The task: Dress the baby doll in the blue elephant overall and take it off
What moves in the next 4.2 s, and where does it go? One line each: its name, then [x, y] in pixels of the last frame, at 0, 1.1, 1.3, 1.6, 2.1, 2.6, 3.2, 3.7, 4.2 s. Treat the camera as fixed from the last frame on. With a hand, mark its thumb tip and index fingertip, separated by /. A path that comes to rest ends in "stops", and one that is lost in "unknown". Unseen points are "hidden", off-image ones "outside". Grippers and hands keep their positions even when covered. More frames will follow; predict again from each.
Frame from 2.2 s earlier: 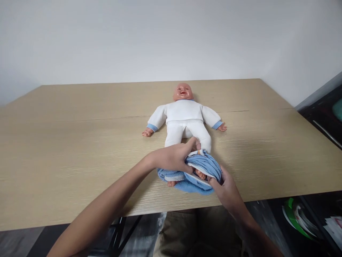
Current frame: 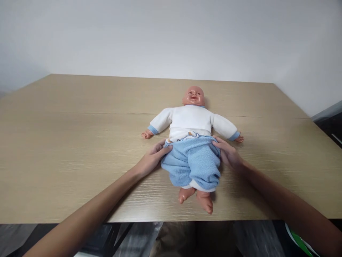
blue elephant overall: [192, 159] [190, 149] [190, 149] [190, 152] [190, 151] [190, 150] [190, 151] [190, 152] [192, 148]
left hand: [175, 146]/[178, 144] [182, 123]/[178, 119] [181, 124]/[177, 123] [176, 132]/[172, 137] [178, 126]/[171, 132] [177, 124]/[172, 132] [172, 132]/[175, 131] [169, 148]/[176, 140] [173, 138]/[169, 136]
right hand: [210, 142]/[210, 143] [201, 129]/[206, 133] [202, 127]/[207, 130] [206, 133]/[202, 134] [209, 131]/[211, 131] [206, 129]/[202, 129] [208, 130]/[202, 128] [208, 150]/[204, 139] [212, 130]/[205, 135]

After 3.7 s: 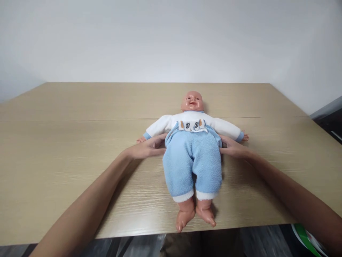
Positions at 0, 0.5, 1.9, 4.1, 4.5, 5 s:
left hand: [171, 153]/[177, 144] [174, 142]/[170, 140] [175, 135]/[170, 139] [173, 134]/[166, 140] unknown
right hand: [210, 153]/[206, 142] [214, 132]/[207, 138] [211, 135]/[208, 132] [218, 129]/[209, 137] unknown

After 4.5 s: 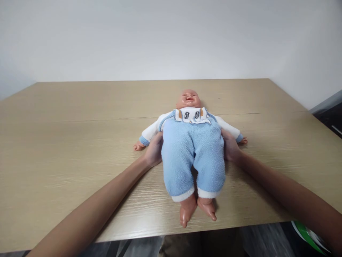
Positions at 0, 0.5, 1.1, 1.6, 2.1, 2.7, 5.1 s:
baby doll in white suit: [192, 137] [193, 137] [193, 138] [193, 140] [193, 141] [197, 142] [191, 142]

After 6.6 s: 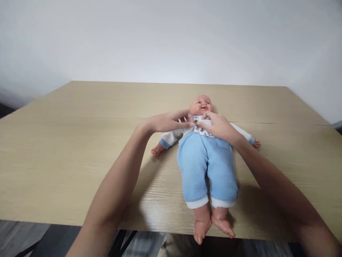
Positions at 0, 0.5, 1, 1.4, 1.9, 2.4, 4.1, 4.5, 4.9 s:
baby doll in white suit: [206, 146] [205, 146] [205, 146] [204, 146] [205, 147] [205, 147] [199, 145] stops
blue elephant overall: [207, 158] [207, 158] [206, 157] [205, 159] [205, 159] [204, 159] [199, 158] stops
left hand: [194, 126]/[190, 125] [185, 146]/[177, 140] [183, 134]/[183, 130] [224, 129]/[222, 123] [234, 128]/[232, 125] [232, 126]/[231, 124] [212, 117]/[212, 113] [211, 120]/[214, 117] [214, 120]/[214, 120]
right hand: [198, 123]/[201, 122] [196, 123]/[202, 123] [209, 125]/[212, 121] [245, 146]/[246, 137] [240, 126]/[246, 120] [232, 127]/[221, 123] unknown

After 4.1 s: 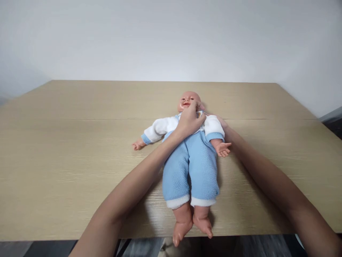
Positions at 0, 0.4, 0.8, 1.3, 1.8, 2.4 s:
left hand: [202, 115]/[202, 111] [202, 118]/[204, 115] [205, 118]/[205, 118] [204, 114]/[201, 114] [179, 127]/[177, 125] [168, 132]/[166, 135]

